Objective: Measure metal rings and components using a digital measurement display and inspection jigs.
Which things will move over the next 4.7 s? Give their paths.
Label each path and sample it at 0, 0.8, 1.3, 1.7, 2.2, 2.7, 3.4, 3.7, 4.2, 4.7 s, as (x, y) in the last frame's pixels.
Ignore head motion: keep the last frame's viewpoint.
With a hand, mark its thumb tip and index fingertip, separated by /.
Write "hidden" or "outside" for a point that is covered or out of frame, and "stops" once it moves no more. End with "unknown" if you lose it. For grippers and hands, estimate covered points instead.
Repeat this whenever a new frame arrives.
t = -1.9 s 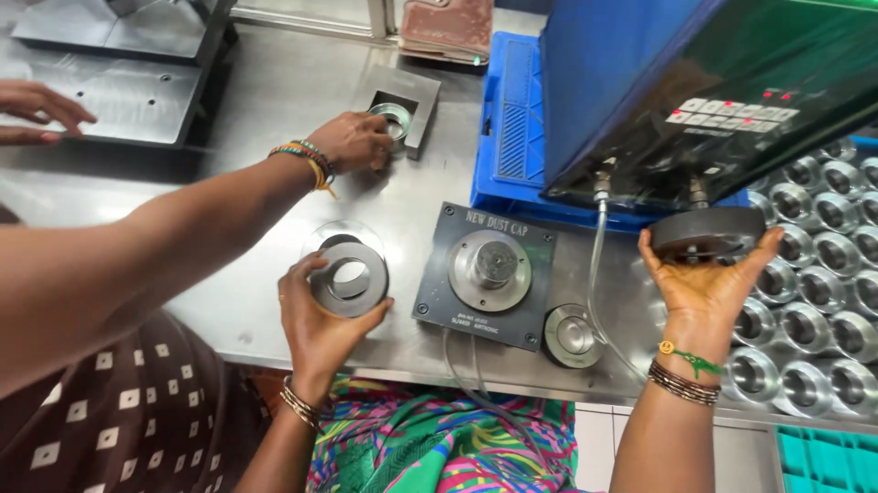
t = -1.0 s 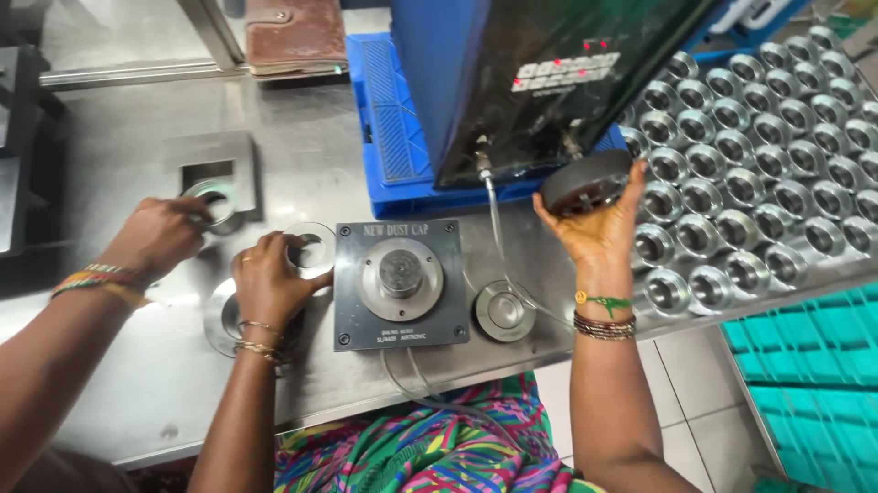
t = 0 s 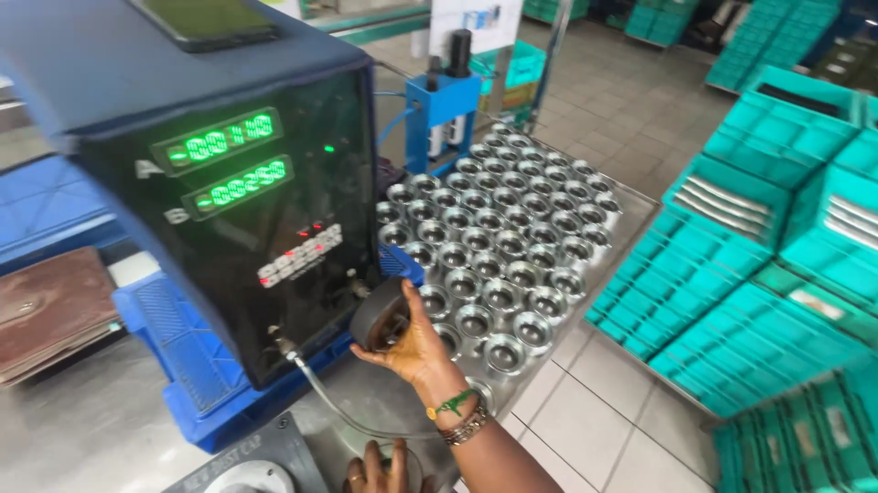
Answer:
large dark knurled ring gauge: (380, 315) (252, 378) (193, 376) (204, 379) (231, 385) (234, 398) (238, 409) (217, 423) (170, 452) (184, 442)
small steel ring gauge: (391, 466) outside outside outside stops
left hand: (428, 479)/(400, 434) outside/(229, 455) outside/(243, 476) outside/(224, 484) outside/(215, 487) outside/(221, 487) stops
right hand: (409, 286)/(387, 303) (406, 289)/(384, 300) (410, 289)/(384, 303) (411, 288)/(386, 301) (410, 286)/(388, 298) (411, 285)/(386, 296) (410, 288)/(389, 300) (414, 291)/(403, 301) stops

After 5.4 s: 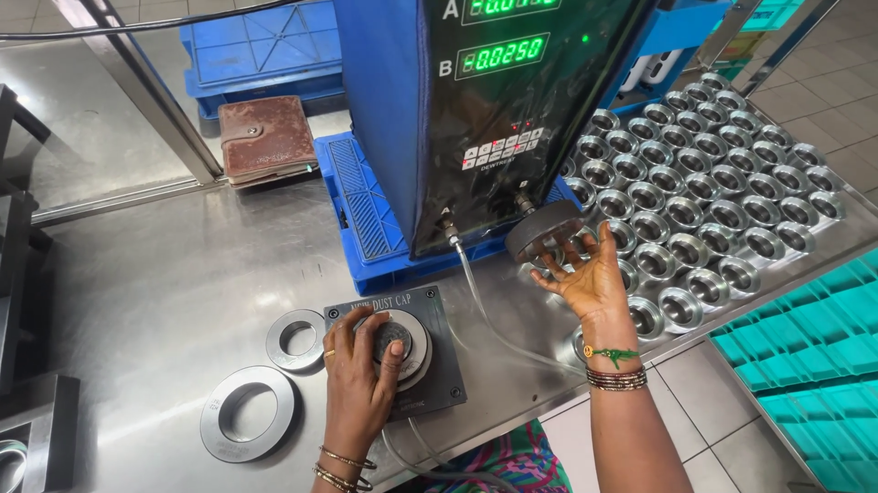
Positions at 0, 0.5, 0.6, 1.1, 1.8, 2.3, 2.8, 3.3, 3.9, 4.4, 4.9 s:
right hand: (606, 225)/(580, 233) (621, 227)/(613, 228) (632, 228)/(631, 229) (563, 234)/(558, 227) (533, 235)/(577, 203) (482, 237)/(511, 204) (460, 225)/(486, 191) (452, 227)/(475, 195) (453, 233)/(472, 196) (458, 228)/(479, 188) (454, 228)/(475, 188)

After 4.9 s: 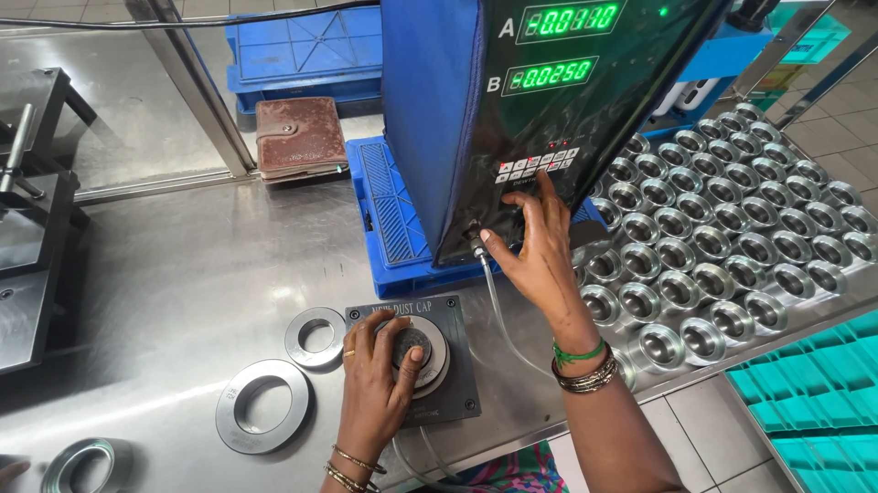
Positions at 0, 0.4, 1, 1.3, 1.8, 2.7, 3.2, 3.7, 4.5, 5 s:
large dark knurled ring gauge: (590, 236) (590, 236) (590, 236) (590, 236) (590, 236) (590, 236) (576, 258) (598, 354) (100, 409) (167, 296)
small steel ring gauge: (416, 348) (415, 346) (415, 345) (415, 346) (415, 348) (418, 349) (417, 345) (407, 358) (229, 390) (293, 327)
left hand: (420, 348)/(406, 322) (421, 346)/(406, 321) (420, 346)/(405, 321) (421, 345)/(405, 321) (421, 345)/(407, 321) (421, 346)/(406, 321) (456, 368)/(408, 315) (448, 376)/(405, 314) (289, 381)/(231, 355) (334, 359)/(307, 295)
right hand: (483, 237)/(507, 199) (481, 236)/(506, 195) (480, 235)/(502, 197) (478, 235)/(499, 200) (480, 237)/(500, 203) (602, 243)/(640, 223) (575, 243)/(613, 237) (652, 319)/(652, 292) (285, 375)/(266, 246) (357, 295)/(365, 185)

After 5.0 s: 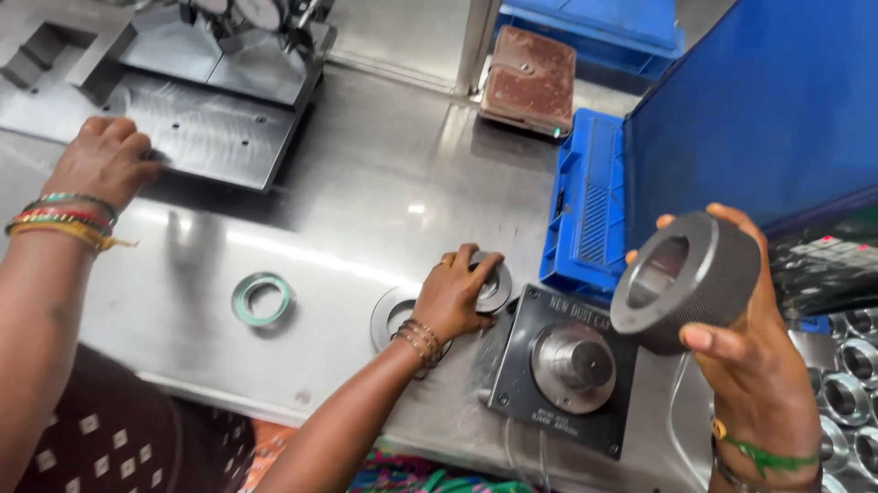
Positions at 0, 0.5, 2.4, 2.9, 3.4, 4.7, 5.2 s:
large dark knurled ring gauge: (685, 282) (696, 216) (533, 178) (533, 173) stops
large steel ring gauge: (395, 318) (395, 318) (536, 213) (541, 210) stops
small steel ring gauge: (490, 301) (479, 163) (463, 173) stops
small steel ring gauge: (484, 281) (477, 144) (469, 147) stops
square black dust cap inspection jig: (568, 371) (568, 371) (568, 371) (568, 371) (568, 371) (529, 367) (544, 368)
shiny metal dust cap: hidden hidden hidden hidden hidden (691, 438) (794, 391)
left hand: (491, 326)/(500, 257) (481, 184)/(483, 121) (515, 227)/(551, 177) (519, 223)/(550, 169) (534, 224)/(547, 177) (483, 344)/(486, 343) (498, 340)/(501, 341)
right hand: (674, 324)/(710, 207) (679, 299)/(699, 186) unknown

